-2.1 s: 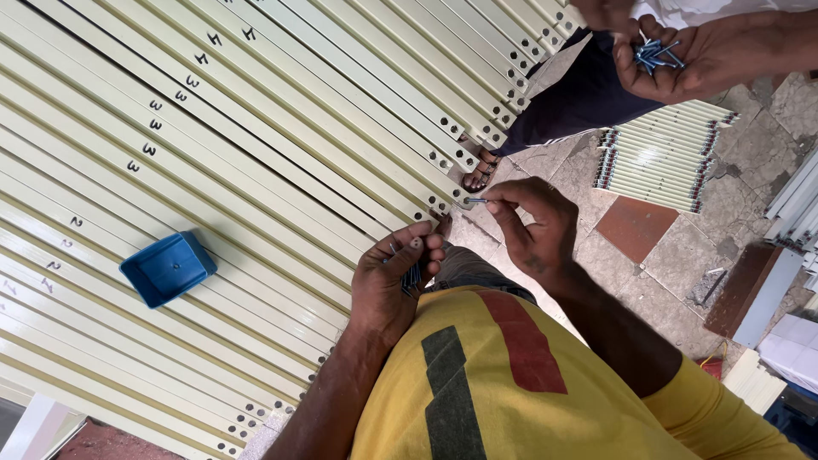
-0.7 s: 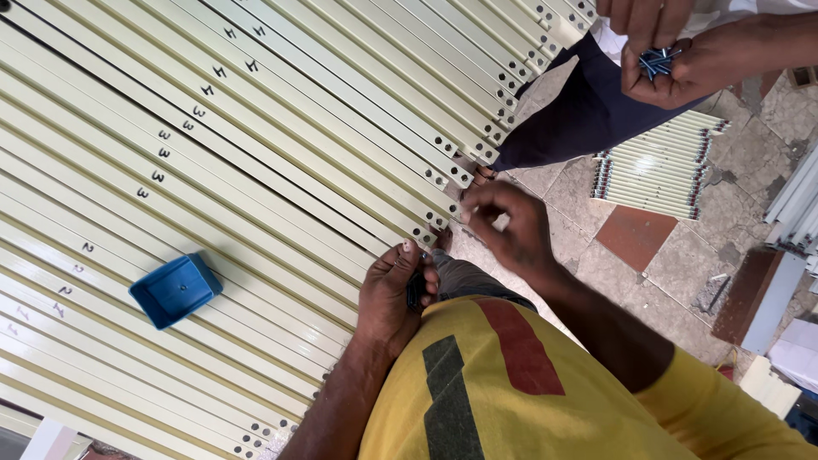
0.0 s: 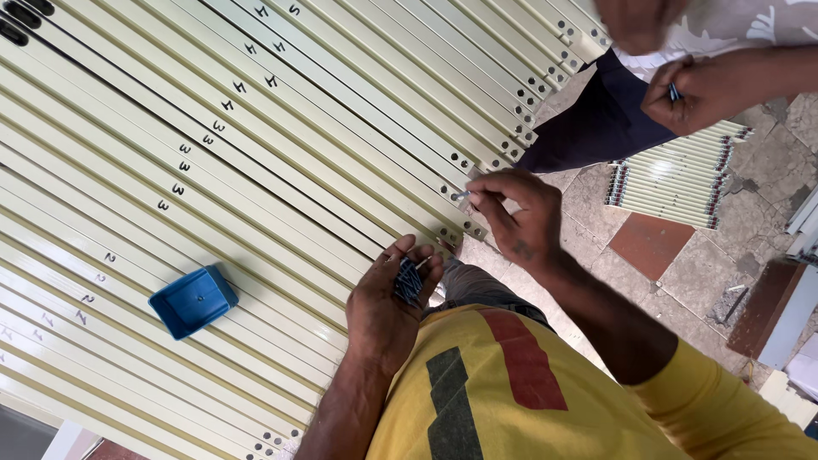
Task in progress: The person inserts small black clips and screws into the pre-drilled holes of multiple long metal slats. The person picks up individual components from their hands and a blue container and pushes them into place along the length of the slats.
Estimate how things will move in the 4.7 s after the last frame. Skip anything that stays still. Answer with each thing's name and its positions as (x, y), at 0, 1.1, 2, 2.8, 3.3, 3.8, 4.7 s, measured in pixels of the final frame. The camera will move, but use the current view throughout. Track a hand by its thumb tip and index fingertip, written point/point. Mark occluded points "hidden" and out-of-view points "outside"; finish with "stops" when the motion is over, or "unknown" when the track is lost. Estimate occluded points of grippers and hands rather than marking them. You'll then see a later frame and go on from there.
bunch of blue screws: (408, 281) (409, 285) (403, 288) (417, 300) (407, 288) stops
single blue screw: hidden hidden hidden (437, 262) (450, 197) (452, 201) (455, 208)
left hand: (389, 259)/(411, 241) (391, 254)/(419, 244) (386, 256)/(413, 244) (423, 259)/(432, 262) (390, 255)/(419, 249) (389, 255)/(416, 255) (400, 266)/(420, 250)
right hand: (474, 194)/(470, 190) (442, 192)/(445, 190) (451, 194)/(454, 196) (448, 261)/(441, 252) (465, 193)/(462, 187) (459, 192)/(452, 186) (466, 212)/(462, 208)

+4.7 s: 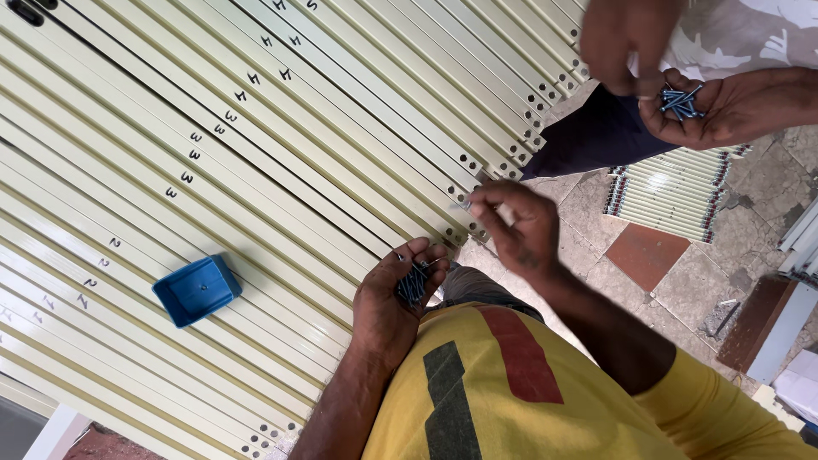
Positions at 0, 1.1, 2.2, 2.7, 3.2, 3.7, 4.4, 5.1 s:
bunch of blue screws: (412, 284) (414, 292) (407, 295) (411, 296) (417, 299) (410, 277) (410, 274) (420, 253)
left hand: (403, 261)/(424, 246) (426, 258)/(430, 263) (405, 259)/(420, 252) (415, 255)/(420, 259) (419, 245)/(431, 266) (401, 251)/(422, 235) (394, 242)/(421, 235) (407, 228)/(435, 219)
right hand: (471, 208)/(468, 204) (444, 264)/(438, 254) (483, 184)/(479, 177) (468, 200)/(467, 196) (449, 270)/(441, 261) (500, 185)/(499, 179) (490, 193)/(487, 181) (437, 261)/(434, 250)

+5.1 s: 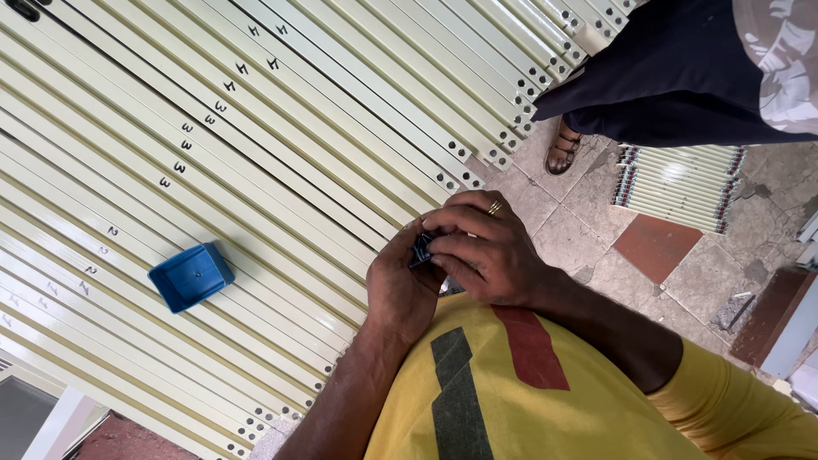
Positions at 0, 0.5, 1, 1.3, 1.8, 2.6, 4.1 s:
bunch of blue screws: (421, 250) (430, 274) (425, 262) (422, 264) (414, 267) (418, 277) (413, 286)
single blue screw: hidden (443, 241) (457, 168) hidden hidden hidden hidden
left hand: (407, 226)/(435, 215) (424, 237)/(440, 241) (417, 258)/(428, 229) (411, 250)/(423, 230) (393, 241)/(418, 230) (398, 259)/(423, 240) (409, 253)/(420, 252)
right hand: (437, 258)/(434, 247) (457, 237)/(453, 227) (471, 162)/(467, 158) (455, 158)/(448, 154) (455, 175)/(449, 163) (454, 348)/(446, 342) (426, 259)/(429, 251)

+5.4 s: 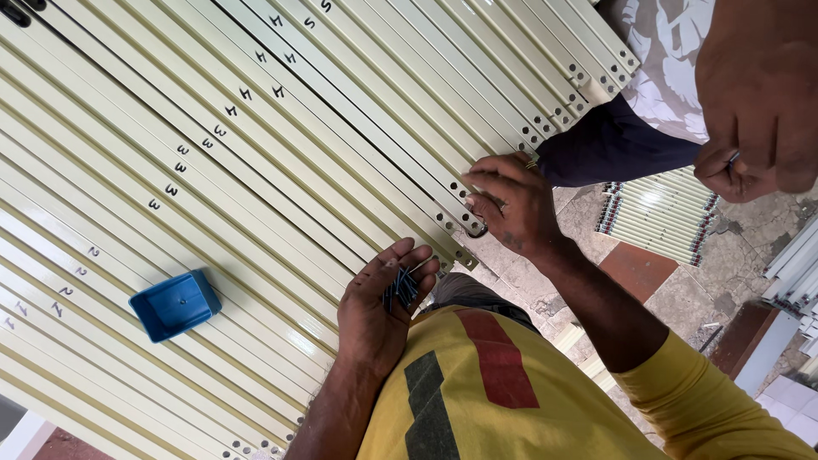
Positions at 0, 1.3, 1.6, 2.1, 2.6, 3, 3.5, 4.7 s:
left hand: (387, 262)/(409, 245) (413, 264)/(425, 256) (413, 266)/(419, 251) (412, 266)/(413, 255) (411, 266)/(416, 258) (429, 274)/(432, 267) (412, 259)/(426, 251) (393, 247)/(424, 228)
right hand: (467, 198)/(467, 179) (446, 269)/(442, 261) (530, 195)/(532, 188) (517, 199)/(512, 189) (511, 200)/(508, 185) (458, 271)/(452, 261) (469, 258)/(464, 254) (451, 250)/(451, 228)

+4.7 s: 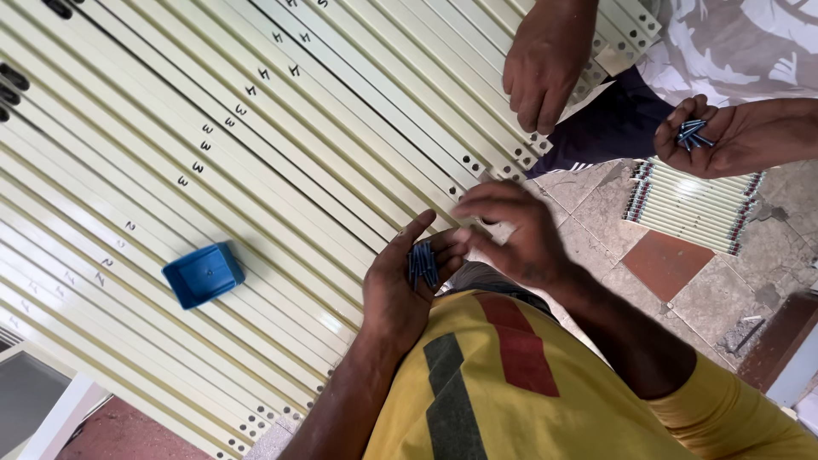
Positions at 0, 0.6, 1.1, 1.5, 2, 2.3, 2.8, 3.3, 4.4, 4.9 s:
bunch of blue screws: (422, 263) (430, 275) (426, 273) (430, 288) (428, 285) (421, 288) (424, 286) (425, 288) (398, 280) (401, 279)
single blue screw: hidden hidden (481, 212) (525, 164) hidden hidden hidden hidden hidden hidden
left hand: (401, 235)/(432, 215) (430, 248)/(439, 238) (422, 244)/(433, 235) (431, 256)/(445, 249) (426, 256)/(441, 247) (426, 259)/(436, 250) (431, 266)/(434, 256) (423, 244)/(435, 275) (383, 243)/(407, 247) (391, 244)/(405, 233)
right hand: (457, 235)/(456, 213) (445, 245)/(448, 232) (496, 213)/(490, 207) (539, 162)/(539, 157) (532, 161)/(530, 156) (527, 166)/(527, 158) (521, 168)/(523, 156) (450, 263)/(447, 252) (533, 151)/(531, 144) (518, 152)/(516, 144)

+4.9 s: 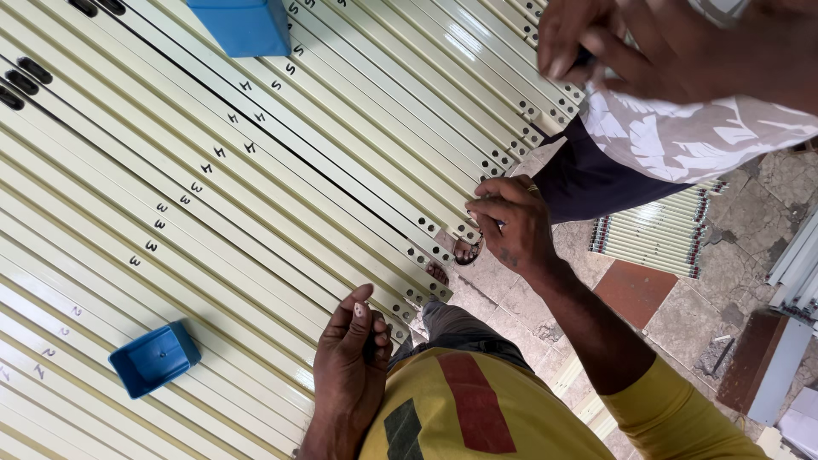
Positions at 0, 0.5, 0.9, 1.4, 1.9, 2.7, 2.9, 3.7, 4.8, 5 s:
bunch of blue screws: (369, 342) (391, 343) (388, 336) (385, 328) (377, 323) (374, 325) (373, 324) (373, 325) (418, 250) (427, 235)
left hand: (358, 307)/(372, 294) (395, 312)/(404, 306) (394, 304)/(407, 301) (376, 309)/(390, 287) (362, 302)/(386, 287) (361, 304)/(382, 290) (359, 304)/(381, 289) (358, 306)/(378, 291) (521, 268)/(499, 231) (438, 297)/(417, 265)
right hand: (476, 209)/(472, 202) (407, 310)/(401, 304) (412, 302)/(408, 297) (523, 176)/(522, 168) (520, 196)/(519, 187) (491, 209)/(487, 199) (506, 205)/(507, 181) (514, 222)/(499, 189) (459, 208)/(442, 212) (431, 203)/(411, 220)

